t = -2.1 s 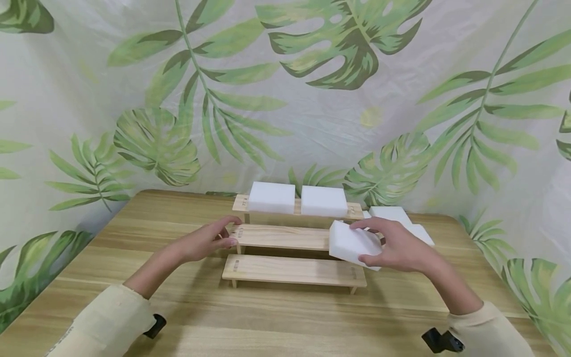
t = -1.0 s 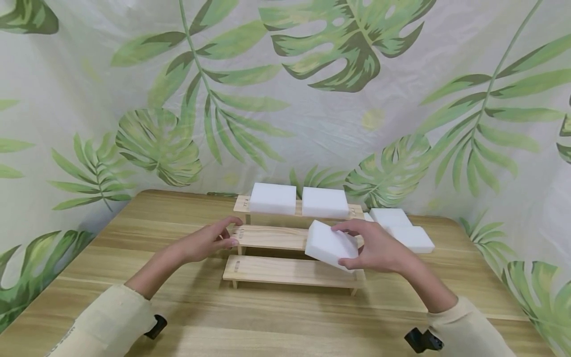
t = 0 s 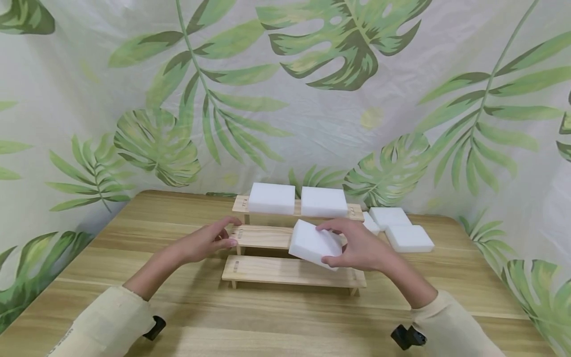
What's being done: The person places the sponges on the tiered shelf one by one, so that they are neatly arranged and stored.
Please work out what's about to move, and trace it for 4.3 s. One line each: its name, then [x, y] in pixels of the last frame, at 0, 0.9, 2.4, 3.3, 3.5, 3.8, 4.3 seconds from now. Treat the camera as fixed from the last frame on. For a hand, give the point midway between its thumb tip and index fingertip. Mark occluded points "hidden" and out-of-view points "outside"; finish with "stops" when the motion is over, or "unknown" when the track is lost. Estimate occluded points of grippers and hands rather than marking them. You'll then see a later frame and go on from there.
white rectangular sponge: [314, 244] [301, 240] [276, 238] [273, 233] [271, 232] stops
right hand: [309, 244] [296, 242] [279, 243] [277, 237] [276, 235] stops

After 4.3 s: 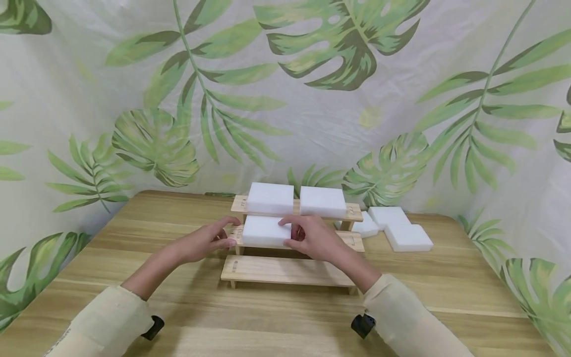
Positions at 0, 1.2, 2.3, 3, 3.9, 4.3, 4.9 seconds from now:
white rectangular sponge: [408, 237] [408, 237] [408, 237] [405, 239] [403, 250] [402, 248] [401, 245]
right hand: [271, 234] [299, 238] [384, 231] [392, 238] [401, 251] stops

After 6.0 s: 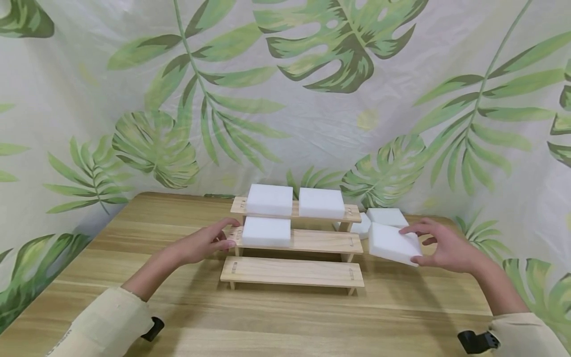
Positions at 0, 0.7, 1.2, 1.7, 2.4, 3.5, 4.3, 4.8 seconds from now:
white rectangular sponge: [395, 244] [389, 245] [381, 246] [367, 248] [344, 246] [324, 241] [323, 240] [322, 236]
right hand: [392, 246] [386, 247] [379, 248] [366, 250] [343, 249] [324, 244] [325, 243] [324, 239]

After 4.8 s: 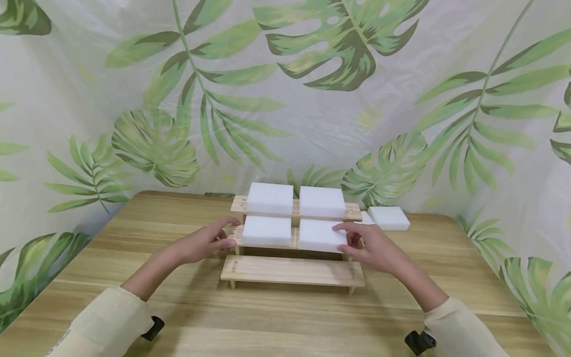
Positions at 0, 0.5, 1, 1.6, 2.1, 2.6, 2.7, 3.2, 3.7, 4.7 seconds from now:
white rectangular sponge: [366, 218] [366, 218] [366, 218] [366, 218] [366, 218] [365, 227] [365, 228] [366, 231] [369, 237] [376, 245]
right hand: [324, 238] [324, 237] [324, 236] [331, 234] [363, 220] [355, 225] [353, 227] [355, 232] [360, 234] [365, 244]

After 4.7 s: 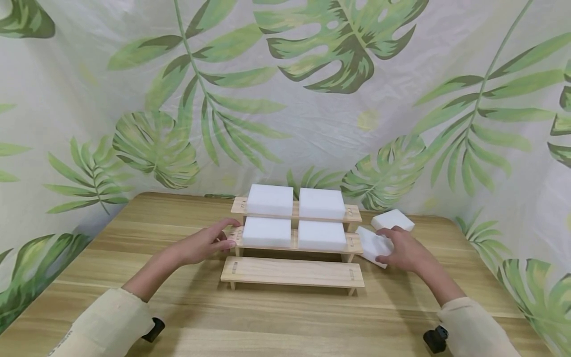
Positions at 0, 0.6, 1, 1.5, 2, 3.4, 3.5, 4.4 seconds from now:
white rectangular sponge: [375, 246] [381, 242] [388, 240] [391, 240] [380, 241] [328, 244] [325, 244] [297, 263]
right hand: [365, 246] [374, 243] [381, 241] [385, 239] [375, 243] [325, 246] [322, 247] [295, 263]

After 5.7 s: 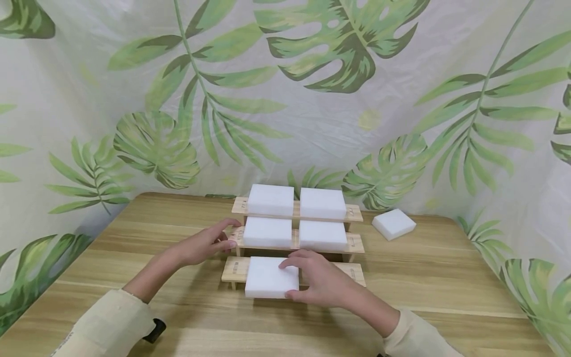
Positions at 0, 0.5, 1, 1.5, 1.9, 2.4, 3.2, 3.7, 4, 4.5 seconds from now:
white rectangular sponge: [272, 277] [272, 277] [269, 273] [265, 266] stops
right hand: [273, 279] [274, 279] [273, 275] [269, 268] [268, 265] [268, 266] [301, 257] [354, 227] [369, 224] [381, 228]

